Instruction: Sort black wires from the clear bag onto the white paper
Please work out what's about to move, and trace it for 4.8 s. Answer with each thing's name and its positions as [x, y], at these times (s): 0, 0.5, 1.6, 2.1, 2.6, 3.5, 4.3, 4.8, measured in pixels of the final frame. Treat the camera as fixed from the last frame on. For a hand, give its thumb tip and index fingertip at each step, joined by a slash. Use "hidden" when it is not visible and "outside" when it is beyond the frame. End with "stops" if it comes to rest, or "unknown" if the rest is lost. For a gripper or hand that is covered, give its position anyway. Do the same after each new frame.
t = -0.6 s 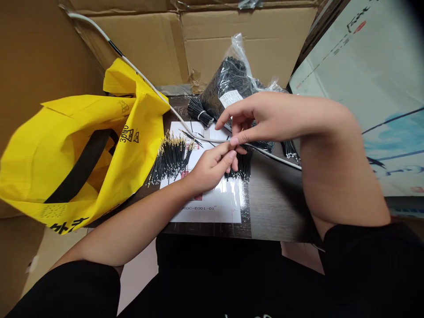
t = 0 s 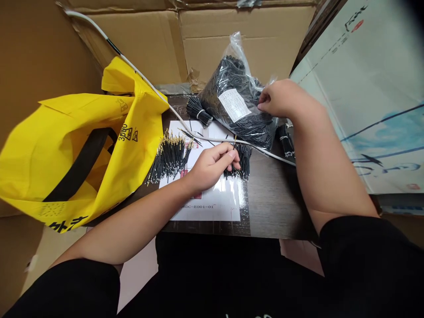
short black wire with gold terminal: [234, 146] [237, 155] [237, 148] [234, 148] stops
left hand: [236, 152]/[238, 163] [244, 161]/[247, 157] [238, 156]/[243, 150] [237, 155]/[242, 148] [238, 157]/[241, 150] [237, 156]/[241, 150] [238, 155]/[239, 154] [238, 152]/[236, 158]
right hand: [256, 107]/[258, 106] [255, 104]/[255, 104] [260, 110]/[257, 111] [269, 72]/[262, 70] [241, 134]/[240, 125] [238, 143]/[242, 132] [238, 145]/[241, 134] [237, 146]/[239, 136]

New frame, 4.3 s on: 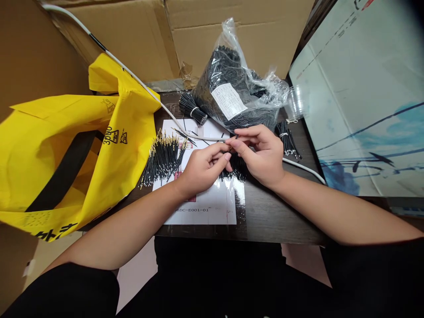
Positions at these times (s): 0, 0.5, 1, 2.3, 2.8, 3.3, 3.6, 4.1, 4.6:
left hand: [232, 156]/[234, 155] [232, 154]/[231, 159] [232, 153]/[230, 160] [231, 152]/[227, 158] [229, 151]/[226, 158] [218, 146]/[222, 150] [220, 154]/[224, 158] [228, 187]/[224, 192] [228, 191]/[221, 194]
right hand: [232, 146]/[235, 134] [230, 147]/[233, 136] [229, 147]/[230, 142] [230, 148]/[225, 145] [227, 145]/[230, 150] [230, 141]/[232, 145] [227, 143]/[231, 148] [200, 142]/[196, 146] [178, 151]/[183, 153]

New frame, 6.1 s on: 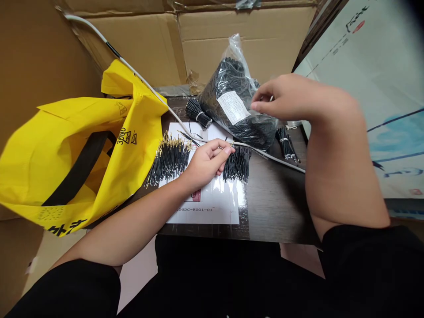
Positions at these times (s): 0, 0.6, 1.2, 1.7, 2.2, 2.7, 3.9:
left hand: [231, 149]/[233, 153] [230, 153]/[229, 158] [227, 154]/[228, 158] [226, 154]/[228, 158] [226, 153]/[226, 158] [226, 154]/[225, 159] [234, 151]/[233, 153]
right hand: [252, 110]/[254, 111] [252, 106]/[258, 107] [254, 100]/[258, 101] [280, 60]/[276, 63] [236, 152]/[230, 150] [237, 152]/[229, 150] [235, 149]/[225, 141]

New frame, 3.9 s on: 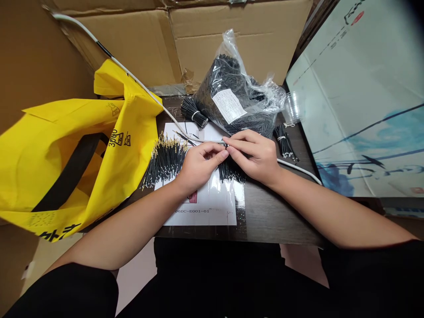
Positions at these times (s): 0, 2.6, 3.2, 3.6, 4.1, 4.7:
left hand: [229, 152]/[229, 153] [225, 184]/[211, 184] [225, 184]/[210, 184] [227, 197]/[212, 195] [227, 204]/[211, 203] [230, 216]/[215, 214]

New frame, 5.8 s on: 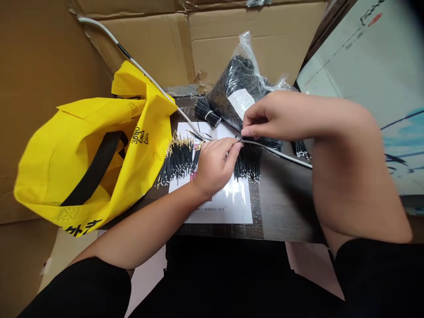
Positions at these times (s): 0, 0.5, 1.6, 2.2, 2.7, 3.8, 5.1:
short black wire with gold terminal: [238, 140] [238, 142] [236, 147] [239, 155] [237, 156] [246, 157] [247, 146]
left hand: [239, 145]/[242, 147] [243, 148]/[245, 153] [239, 149]/[245, 153] [247, 154]/[246, 160] [247, 153]/[245, 160] [252, 159]/[252, 162] [246, 144]/[243, 156]
right hand: [245, 135]/[252, 138] [234, 129]/[244, 133] [256, 97]/[263, 104] [276, 98]/[274, 89] [277, 103]/[271, 108] [262, 148]/[261, 151] [259, 155]/[250, 141]

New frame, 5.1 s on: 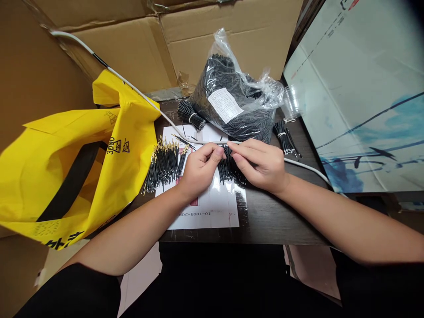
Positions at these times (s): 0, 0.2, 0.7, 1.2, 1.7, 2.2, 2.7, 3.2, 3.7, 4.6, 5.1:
short black wire with gold terminal: [225, 150] [224, 149] [227, 153] [227, 152] [227, 152] [228, 155] [237, 148] [229, 146] hidden hidden hidden
left hand: [224, 148]/[224, 159] [224, 148]/[225, 160] [226, 154]/[226, 165] [230, 157]/[233, 161] [231, 158]/[229, 163] [233, 160]/[232, 162] [221, 149]/[229, 158] [242, 189]/[223, 198] [240, 199]/[227, 204] [242, 201]/[227, 203] [241, 202]/[224, 205]
right hand: [237, 158]/[225, 145] [237, 161]/[224, 145] [236, 156]/[229, 153] [236, 155]/[227, 149] [235, 156]/[224, 145] [232, 153]/[232, 159] [239, 143]/[243, 151] [233, 141]/[234, 146] [115, 162]/[111, 166] [139, 147]/[123, 139] [166, 157]/[170, 157]

